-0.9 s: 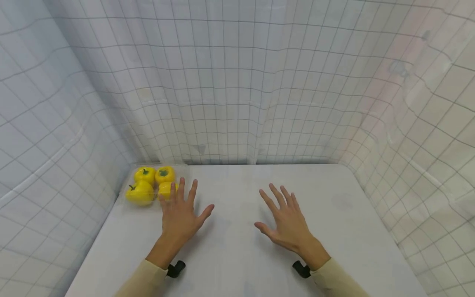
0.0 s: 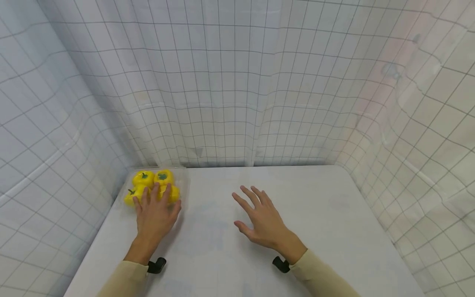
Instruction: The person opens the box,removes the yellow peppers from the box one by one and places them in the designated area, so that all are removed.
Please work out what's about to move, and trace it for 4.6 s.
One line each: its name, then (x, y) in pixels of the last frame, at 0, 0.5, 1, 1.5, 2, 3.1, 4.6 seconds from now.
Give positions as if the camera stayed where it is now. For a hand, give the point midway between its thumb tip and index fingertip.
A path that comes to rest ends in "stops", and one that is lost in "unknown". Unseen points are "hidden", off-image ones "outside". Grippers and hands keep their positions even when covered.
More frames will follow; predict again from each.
clear plastic clamshell box: (154, 188) (162, 191) (174, 195) (183, 199) (193, 202) (219, 207) (249, 211)
yellow bell pepper: (164, 177) (172, 180) (183, 184) (193, 189) (203, 192) (227, 197) (255, 201)
yellow bell pepper: (172, 194) (180, 197) (191, 201) (200, 206) (211, 210) (232, 216) (263, 220)
left hand: (167, 193) (173, 195) (184, 201) (192, 208) (202, 215) (196, 214) (223, 223)
right hand: (227, 208) (214, 208) (205, 209) (201, 210) (210, 213) (235, 220) (267, 225)

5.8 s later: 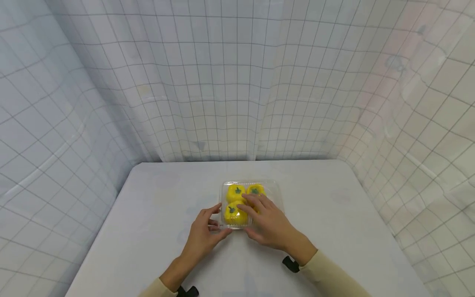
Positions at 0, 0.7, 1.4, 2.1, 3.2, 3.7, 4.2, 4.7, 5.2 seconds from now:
right hand: (234, 218) (217, 221) (219, 225) (225, 223) (225, 220) (241, 217) (253, 217) (261, 213) (264, 212)

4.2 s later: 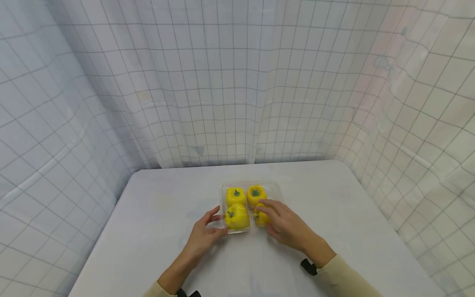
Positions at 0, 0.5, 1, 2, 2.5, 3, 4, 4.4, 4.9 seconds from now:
left hand: (217, 217) (218, 217) (217, 217) (217, 216) (218, 218) (217, 219) (225, 212) (226, 208) (226, 207)
right hand: (254, 217) (263, 213) (265, 211) (272, 208) (273, 207) (273, 201) (276, 185) (273, 179) (271, 174)

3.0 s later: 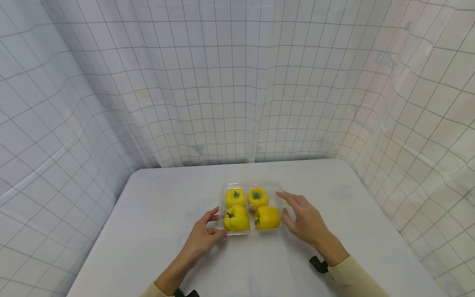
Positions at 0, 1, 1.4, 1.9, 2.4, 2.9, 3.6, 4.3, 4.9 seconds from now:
left hand: (216, 219) (224, 212) (225, 208) stops
right hand: (272, 201) (276, 184) (273, 178) (271, 174) (268, 181) (268, 184) (267, 186) (257, 189) (248, 194)

